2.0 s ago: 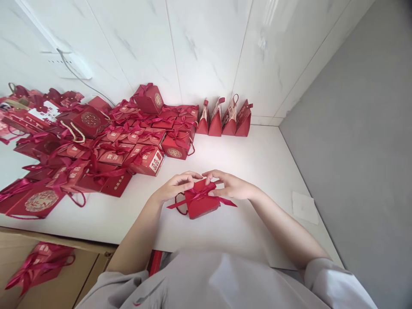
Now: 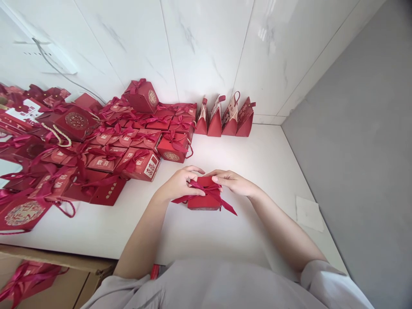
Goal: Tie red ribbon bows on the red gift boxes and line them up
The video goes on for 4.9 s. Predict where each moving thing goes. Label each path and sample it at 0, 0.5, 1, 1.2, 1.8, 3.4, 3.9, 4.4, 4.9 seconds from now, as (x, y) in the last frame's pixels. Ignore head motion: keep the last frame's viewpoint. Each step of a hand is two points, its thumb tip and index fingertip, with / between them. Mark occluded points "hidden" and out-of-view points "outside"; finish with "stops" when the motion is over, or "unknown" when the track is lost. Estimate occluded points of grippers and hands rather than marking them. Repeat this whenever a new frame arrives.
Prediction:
red gift box with ribbon bow: (204, 193) (205, 194) (206, 193) (207, 192) (208, 193) (211, 196) (211, 173) (213, 161) (209, 155)
left hand: (206, 196)/(193, 190) (203, 185)/(196, 186) (202, 184)/(197, 184) (197, 178)/(194, 175) (193, 192)/(190, 184) (197, 217)/(193, 174) (203, 199)/(197, 162) (209, 169)/(202, 153) (195, 154)/(199, 151)
right hand: (212, 178)/(208, 189) (213, 179)/(209, 187) (216, 183)/(222, 189) (218, 181)/(221, 187) (223, 178)/(217, 179) (233, 188)/(225, 178) (221, 186)/(225, 169) (210, 172)/(217, 150) (220, 159)/(217, 148)

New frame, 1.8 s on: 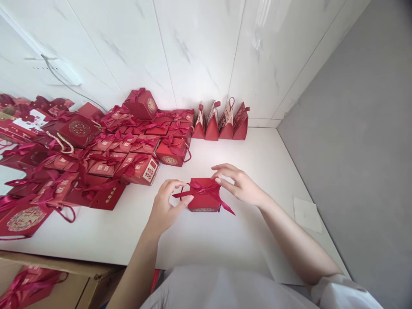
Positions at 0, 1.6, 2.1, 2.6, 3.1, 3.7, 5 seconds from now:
red gift box with ribbon bow: (204, 195) (208, 197) (208, 175) (210, 163) (206, 159) (205, 157) (201, 157)
left hand: (190, 194)/(188, 187) (195, 219)/(190, 177) (201, 201)/(195, 165) (206, 172)/(200, 157) (193, 158)/(197, 155) (191, 157)/(197, 156) (186, 155)/(195, 154)
right hand: (218, 180)/(213, 181) (229, 190)/(222, 180) (218, 188)/(222, 172) (207, 174)/(214, 153) (217, 162)/(214, 151) (215, 161)/(215, 151) (213, 164)/(216, 150)

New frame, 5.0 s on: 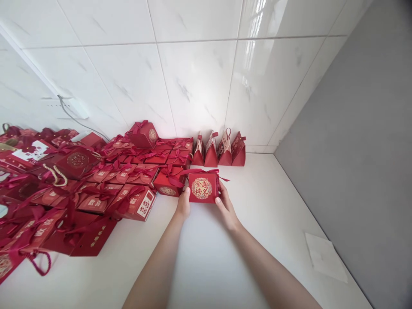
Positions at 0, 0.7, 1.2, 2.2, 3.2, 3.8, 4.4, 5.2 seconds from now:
red gift box with ribbon bow: (203, 186) (203, 183) (200, 180) (195, 154) (209, 174) (219, 193) (220, 196) (217, 194)
left hand: (188, 184)/(197, 182) (195, 186)/(194, 176) (183, 183)/(202, 180) (174, 167)/(207, 167) (207, 193)/(195, 165) (188, 203)/(193, 195) (216, 177)/(221, 173) (222, 185)/(210, 185)
right hand: (217, 196)/(219, 179) (214, 197)/(216, 178) (227, 194)/(230, 179) (227, 189)/(226, 182) (240, 181)/(228, 173) (255, 188)/(243, 181) (236, 195)/(229, 205) (232, 199)/(236, 205)

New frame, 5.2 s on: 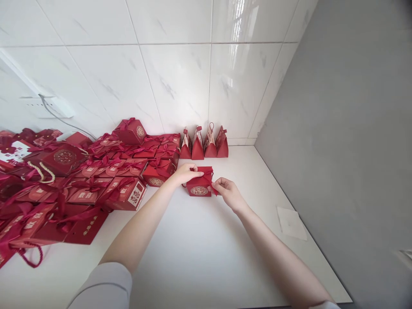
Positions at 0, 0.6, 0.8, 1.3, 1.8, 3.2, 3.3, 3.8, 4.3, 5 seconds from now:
red gift box with ribbon bow: (200, 181) (200, 182) (201, 181) (201, 182) (199, 182) (201, 182) (201, 182) (201, 181) (201, 182) (201, 190)
left hand: (205, 173)/(195, 175) (196, 169)/(190, 165) (191, 175)/(188, 174) (194, 192)/(200, 191) (199, 201)/(199, 199) (200, 174)/(202, 173) (200, 174)/(202, 173) (202, 175)/(202, 174) (201, 193)/(198, 166) (193, 197)/(187, 179)
right hand: (212, 182)/(216, 188) (219, 185)/(220, 189) (216, 166)/(214, 168) (203, 174)/(202, 176) (203, 173)/(202, 172) (212, 177)/(210, 174) (208, 180)/(204, 178) (201, 196)/(198, 202) (216, 186)/(219, 181) (206, 208)/(212, 184)

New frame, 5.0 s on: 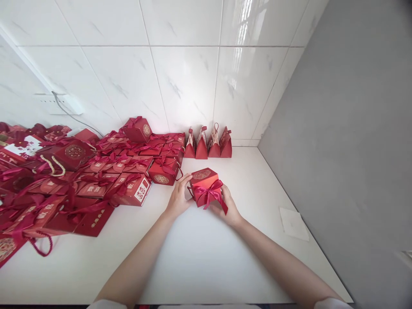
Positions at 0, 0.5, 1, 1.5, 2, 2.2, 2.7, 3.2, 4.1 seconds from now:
red gift box with ribbon bow: (205, 187) (202, 179) (203, 192) (205, 182) (200, 171) (199, 171) (206, 167) (210, 166) (204, 167)
left hand: (197, 195)/(192, 176) (203, 198)/(186, 176) (199, 206)/(193, 176) (198, 191)/(192, 172) (188, 172)/(193, 169) (188, 173)/(193, 170) (184, 174)/(191, 166) (193, 176)/(194, 165) (198, 178)/(193, 165)
right hand: (210, 205)/(216, 182) (204, 203)/(215, 177) (211, 210)/(209, 179) (214, 186)/(210, 175) (209, 179)/(215, 166) (208, 178)/(211, 166) (219, 173)/(209, 168) (226, 172)/(216, 166) (205, 183)/(216, 165)

